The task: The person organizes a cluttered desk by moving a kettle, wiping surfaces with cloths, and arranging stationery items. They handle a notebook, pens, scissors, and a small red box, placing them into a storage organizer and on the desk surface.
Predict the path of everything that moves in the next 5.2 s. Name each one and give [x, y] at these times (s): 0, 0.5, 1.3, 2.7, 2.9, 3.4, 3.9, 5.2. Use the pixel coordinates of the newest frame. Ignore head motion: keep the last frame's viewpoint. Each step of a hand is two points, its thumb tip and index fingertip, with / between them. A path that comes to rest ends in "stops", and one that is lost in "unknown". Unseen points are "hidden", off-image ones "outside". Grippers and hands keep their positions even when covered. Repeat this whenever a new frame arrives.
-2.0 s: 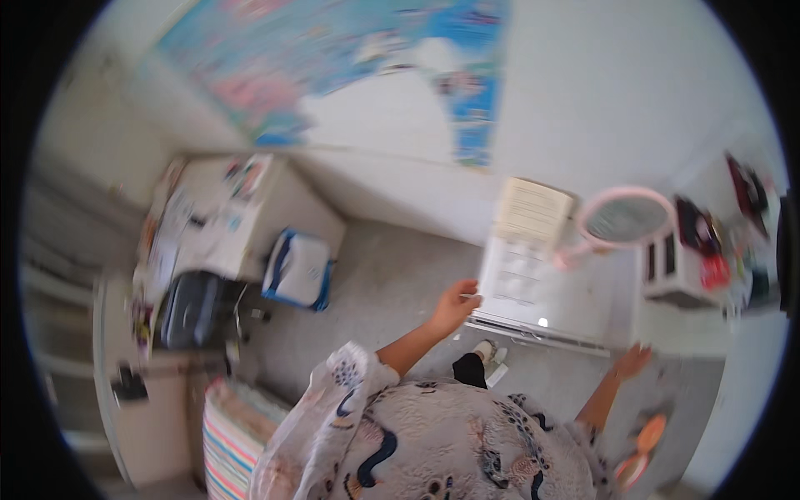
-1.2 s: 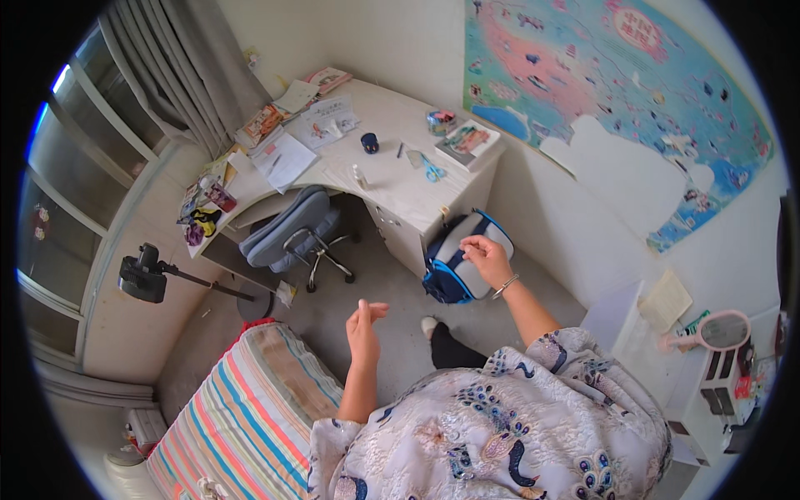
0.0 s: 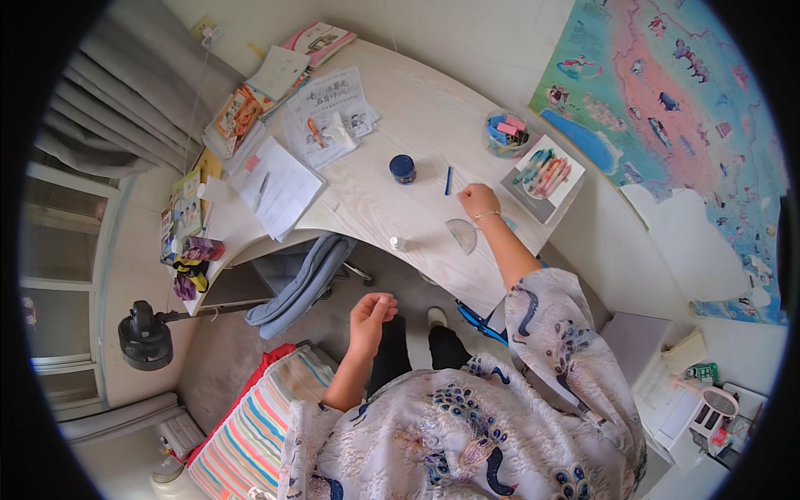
dark blue jar: [402, 169] [402, 169] [402, 169] [445, 155] [454, 160] [502, 187] [548, 270] [697, 449]
light blue scissors: [506, 224] hidden hidden [496, 219] [484, 195] [495, 216] stops
blue pencil: [449, 180] [451, 175] [464, 172] hidden hidden hidden hidden hidden
left hand: [384, 296]/[391, 298] [363, 278]/[370, 280] [366, 219]/[373, 223] [445, 162]/[442, 153] [458, 180]/[459, 154] [490, 209]/[497, 168] [527, 282]/[538, 252] [691, 440]/[698, 428]
right hand: [459, 196]/[465, 198] [450, 187]/[449, 192] [464, 181]/[457, 178] [525, 226]/[524, 225] [488, 200]/[497, 190] [504, 203]/[513, 181] [554, 273]/[558, 253] [692, 450]/[697, 447]

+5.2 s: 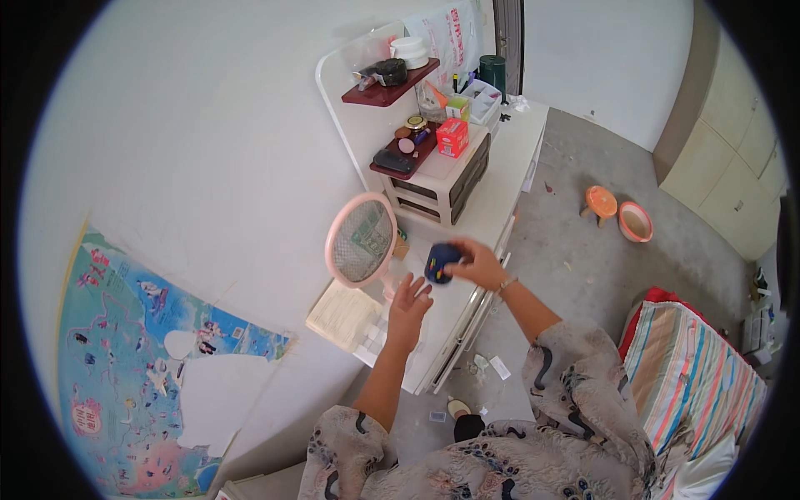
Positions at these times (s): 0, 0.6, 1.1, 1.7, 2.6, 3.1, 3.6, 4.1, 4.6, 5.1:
dark blue jar: [441, 262] [438, 156] hidden hidden hidden hidden hidden hidden hidden hidden
left hand: [423, 296]/[411, 276] [359, 308]/[352, 292] [332, 455]/[326, 436] outside outside outside outside outside stops
right hand: [447, 269]/[449, 243] [439, 167]/[451, 145] [413, 350]/[407, 339] outside outside outside outside outside outside outside

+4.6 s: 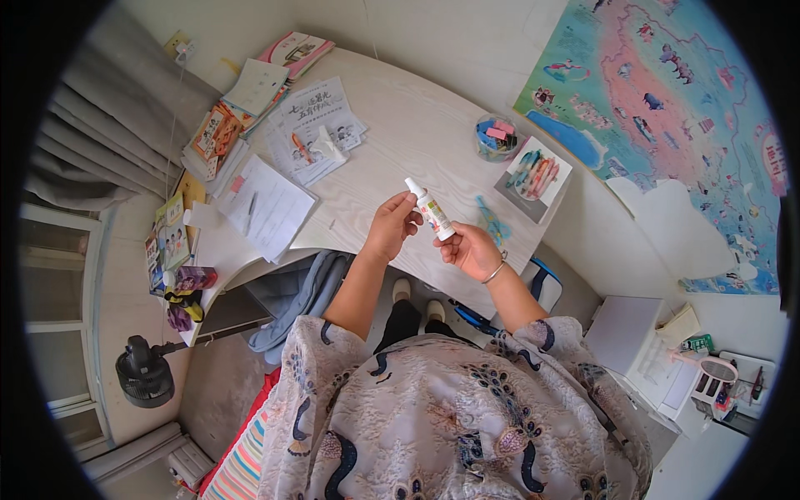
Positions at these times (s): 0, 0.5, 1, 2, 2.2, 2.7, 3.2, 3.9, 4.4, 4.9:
small white spray bottle: [430, 209] [447, 223] [476, 262] [644, 422] [662, 436] [686, 442] [733, 394] [738, 368] [742, 377] hidden
left hand: [413, 196]/[424, 197] [434, 207]/[435, 209] [461, 248]/[465, 232] [647, 403]/[648, 399] [665, 423]/[666, 418] [687, 435]/[688, 431] [732, 388]/[731, 386] [737, 362]/[739, 357] [697, 409]/[702, 403] [626, 443]/[628, 436]
right hand: [457, 222]/[441, 231] [471, 233]/[451, 243] [496, 258]/[475, 283] [631, 422]/[625, 415] [652, 434]/[648, 428] [675, 443]/[673, 437] [683, 442]/[682, 438] [698, 432]/[698, 429] [692, 423]/[691, 421] [672, 413]/[668, 412]

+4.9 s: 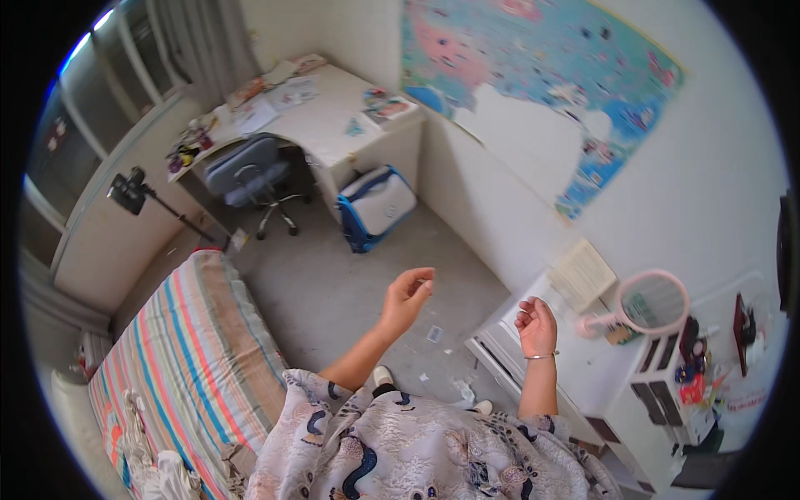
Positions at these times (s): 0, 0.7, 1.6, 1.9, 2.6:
left hand: [428, 286]/[430, 274] [238, 232]/[240, 229] [215, 159]/[216, 158] [185, 169]/[183, 170] [182, 161]/[181, 160]
right hand: [541, 303]/[533, 302] [352, 181]/[350, 185] [325, 121]/[325, 124] [294, 122]/[294, 125] [250, 120]/[250, 123]

